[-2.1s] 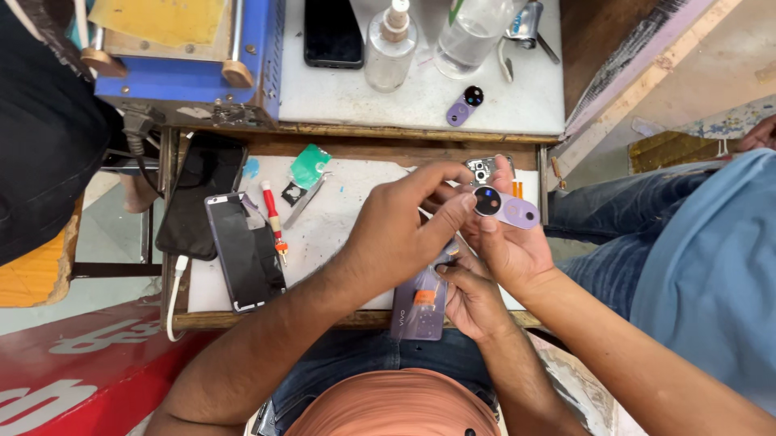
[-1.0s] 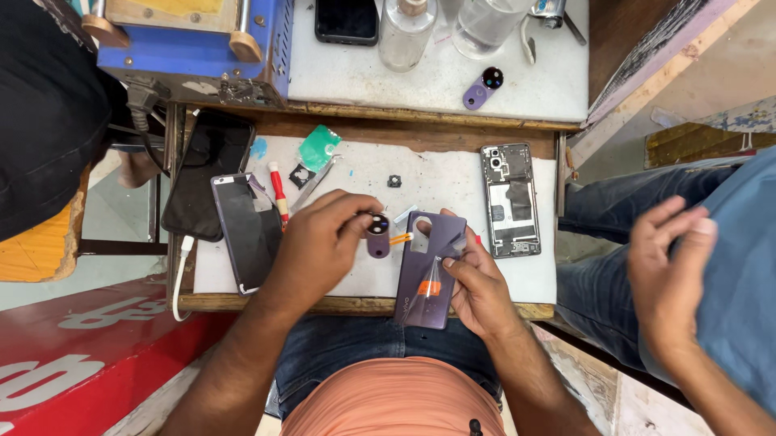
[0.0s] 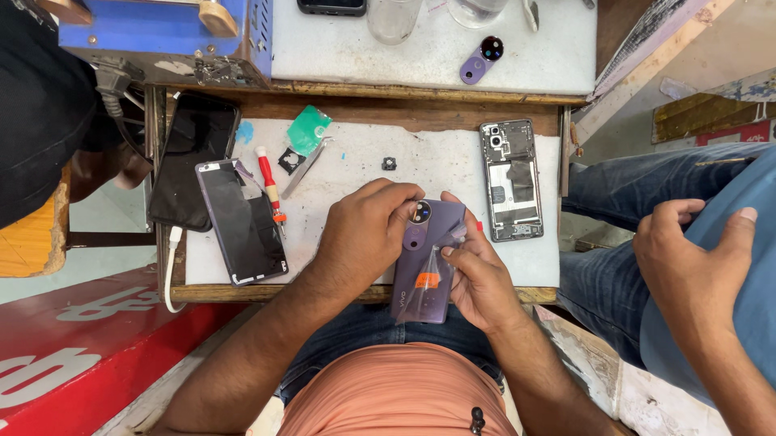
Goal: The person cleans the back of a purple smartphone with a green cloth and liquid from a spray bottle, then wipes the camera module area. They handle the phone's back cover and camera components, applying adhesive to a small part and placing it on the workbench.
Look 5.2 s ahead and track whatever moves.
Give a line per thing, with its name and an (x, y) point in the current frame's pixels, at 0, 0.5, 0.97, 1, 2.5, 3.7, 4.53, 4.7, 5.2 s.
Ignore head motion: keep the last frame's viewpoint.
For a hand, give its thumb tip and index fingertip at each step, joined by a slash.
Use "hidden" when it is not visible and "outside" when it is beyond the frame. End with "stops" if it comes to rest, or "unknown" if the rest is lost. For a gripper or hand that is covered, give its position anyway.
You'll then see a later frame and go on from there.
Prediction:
purple phone back cover: (427, 262) (428, 262) (431, 260) (431, 260) (440, 268) (422, 290) (428, 279) (434, 266) (441, 259)
purple camera housing with orange flex cable: (417, 226) (420, 222) (420, 223) (420, 223) (443, 260) (446, 247) (433, 234) (431, 236) (435, 230)
clear plastic wrapper with stickers: (429, 272) (430, 273) (428, 272) (428, 272) (460, 287) (411, 345) hidden hidden hidden
left hand: (412, 205)/(417, 192) (415, 248)/(412, 196) (417, 247)/(424, 203) (417, 247)/(424, 203) (444, 275)/(439, 255) (420, 258)/(415, 240) (422, 257)/(423, 230) (423, 265)/(421, 230) (433, 263)/(429, 217)
right hand: (447, 253)/(444, 198) (453, 252)/(450, 198) (451, 255)/(453, 200) (450, 254)/(452, 199) (457, 269)/(468, 257) (494, 239)/(470, 199) (492, 217)/(457, 193) (515, 228)/(463, 197) (478, 242)/(455, 219)

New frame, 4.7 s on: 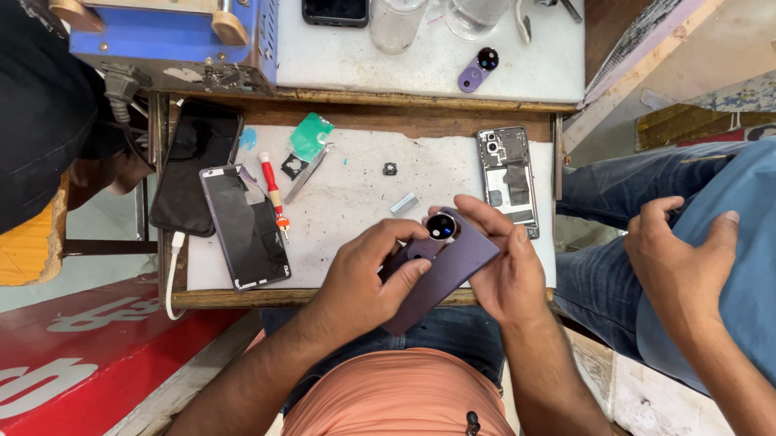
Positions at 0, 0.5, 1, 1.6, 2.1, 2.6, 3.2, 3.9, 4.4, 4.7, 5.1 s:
purple phone back cover: (434, 269) (440, 262) (440, 251) (437, 258) (431, 268) (431, 271) (433, 272) (438, 259) (416, 273) stops
purple camera housing with orange flex cable: (430, 240) (433, 234) (431, 225) (432, 227) (433, 230) (435, 236) (437, 237) (442, 232) (446, 246) stops
left hand: (423, 269)/(420, 234) (433, 265)/(430, 221) (427, 245)/(432, 209) (424, 247)/(427, 213) (423, 252)/(429, 219) (425, 258)/(431, 225) (430, 261)/(435, 227) (422, 290)/(435, 224) (412, 274)/(431, 256) (411, 271)/(427, 255) (421, 275)/(425, 234)
right hand: (512, 230)/(460, 201) (475, 246)/(452, 224) (465, 242)/(442, 218) (458, 259)/(451, 202) (462, 288)/(461, 192) (465, 293)/(458, 195) (467, 291)/(455, 202) (489, 260)/(460, 205) (467, 246)/(462, 218) (461, 251)/(458, 218) (452, 255)/(455, 221)

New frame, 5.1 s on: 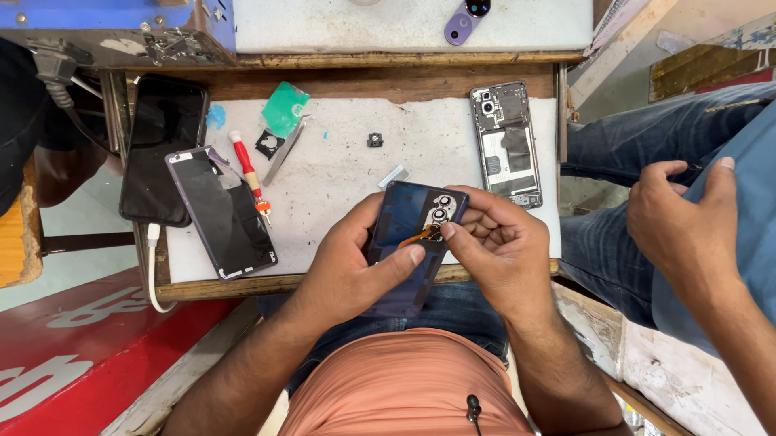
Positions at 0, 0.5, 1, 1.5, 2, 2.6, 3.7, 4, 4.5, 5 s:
purple phone back cover: (410, 248) (411, 236) (420, 273) (416, 267) (439, 276) (446, 274) (466, 276) (465, 268) (434, 215) (430, 223)
purple camera housing with orange flex cable: (439, 218) (437, 223) (472, 281) (473, 270) (496, 262) (503, 260) (509, 252) (506, 246) (473, 196) (467, 204)
left hand: (414, 252)/(417, 207) (422, 250)/(415, 210) (436, 291)/(456, 272) (434, 287)/(452, 254) (435, 272)/(440, 251) (445, 271)/(444, 248) (457, 279)/(455, 250) (448, 271)/(450, 245) (427, 232)/(420, 199) (424, 239)/(417, 212)
right hand: (447, 228)/(449, 191) (446, 234)/(445, 208) (476, 291)/(482, 275) (476, 290)/(486, 274) (510, 281)/(516, 274) (508, 289)/(511, 265) (539, 285)/(530, 252) (545, 274)/(524, 242) (521, 195)/(490, 162) (503, 202)/(473, 172)

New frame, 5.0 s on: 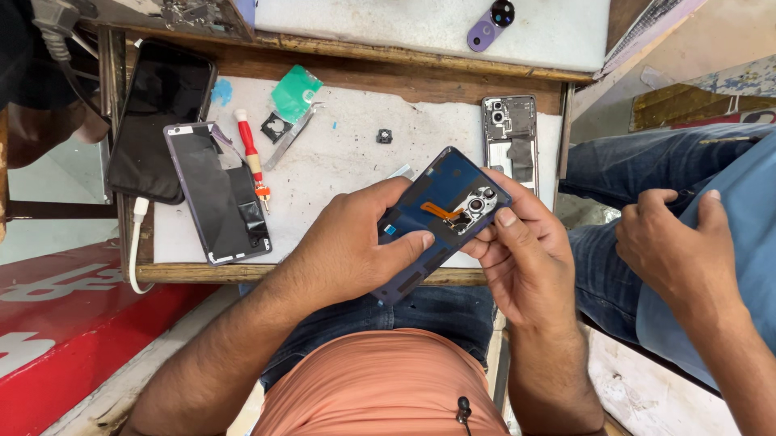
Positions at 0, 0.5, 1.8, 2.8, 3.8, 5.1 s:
purple phone back cover: (433, 225) (439, 224) (427, 255) (411, 260) (424, 274) (442, 294)
purple camera housing with orange flex cable: (472, 210) (477, 213) (482, 252) (460, 267) (468, 265) (501, 283)
left hand: (426, 241)/(421, 213) (432, 244)/(422, 214) (437, 262)/(441, 246) (409, 271)/(424, 245) (415, 279)/(433, 255) (444, 295)/(449, 292)
right hand: (507, 211)/(479, 179) (477, 227)/(484, 182) (485, 260)/(499, 249) (474, 293)/(478, 276) (502, 276)/(490, 262) (523, 317)/(537, 289)

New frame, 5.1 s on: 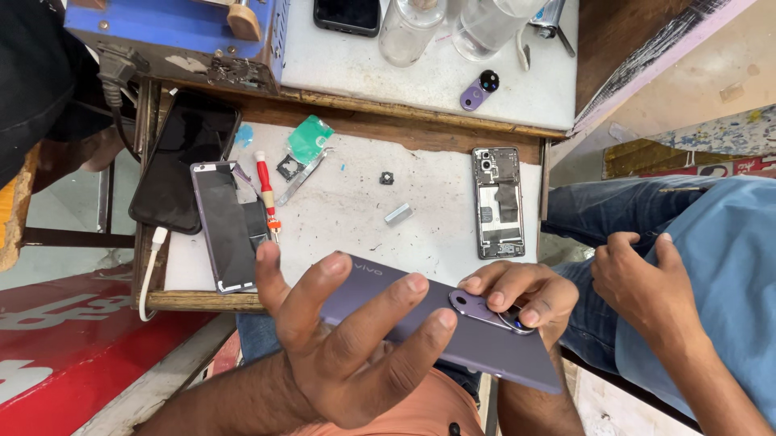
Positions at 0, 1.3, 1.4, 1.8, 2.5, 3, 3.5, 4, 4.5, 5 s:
purple phone back cover: (439, 322) (414, 274) (431, 269) (416, 223) (391, 218) (376, 214) (346, 215) (374, 228) (435, 231) (437, 233)
purple camera housing with orange flex cable: (491, 312) (442, 252) (438, 237) (440, 186) (410, 178) (396, 175) (377, 166) (405, 184) (458, 204) (473, 214)
clear plastic wrapper with stickers: hidden hidden hidden (396, 323) (396, 323) (393, 322) (584, 163) (553, 72) (545, 77) (545, 77)
left hand: (442, 322)/(449, 317) (416, 311)/(430, 256) (426, 320)/(428, 250) (429, 272)/(420, 204) (400, 260)/(393, 198) (376, 257)/(376, 200) (322, 240)/(355, 184) (356, 257)/(393, 193) (440, 273)/(457, 215) (421, 259)/(443, 222)
right hand: (511, 346)/(522, 319) (466, 239)/(451, 227) (478, 230)/(455, 209) (487, 220)/(469, 202) (398, 357)/(388, 333) (426, 332)/(404, 325) (584, 191)/(557, 178) (547, 104)/(544, 83) (489, 199)/(478, 183) (498, 216)/(498, 197)

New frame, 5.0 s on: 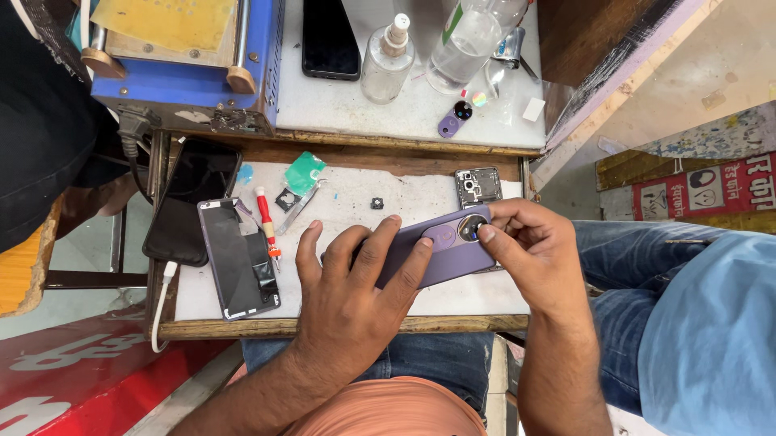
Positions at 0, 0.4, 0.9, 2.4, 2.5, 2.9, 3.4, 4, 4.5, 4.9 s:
purple phone back cover: (424, 252) (439, 263) (403, 250) (306, 250) (303, 247) (320, 241) stops
purple camera housing with orange flex cable: (456, 233) (455, 235) (432, 221) (442, 243) (441, 249) (440, 257) (437, 259) (420, 243) (410, 240) (410, 236)
left hand: (411, 277)/(426, 241) (436, 312)/(426, 238) (369, 239)/(423, 246) (306, 263)/(319, 230) (309, 261)/(308, 225) (320, 253)/(284, 201) (338, 255)/(323, 222) (379, 245)/(381, 218) (397, 248)/(396, 227) (301, 139)/(293, 121)
right hand: (482, 233)/(480, 216) (514, 196)/(459, 187) (487, 213)/(437, 205) (451, 264)/(452, 215) (451, 270)/(452, 221) (448, 274)/(448, 231) (448, 277)/(445, 233) (453, 268)/(460, 231) (417, 264)/(424, 211) (431, 280)/(430, 250)

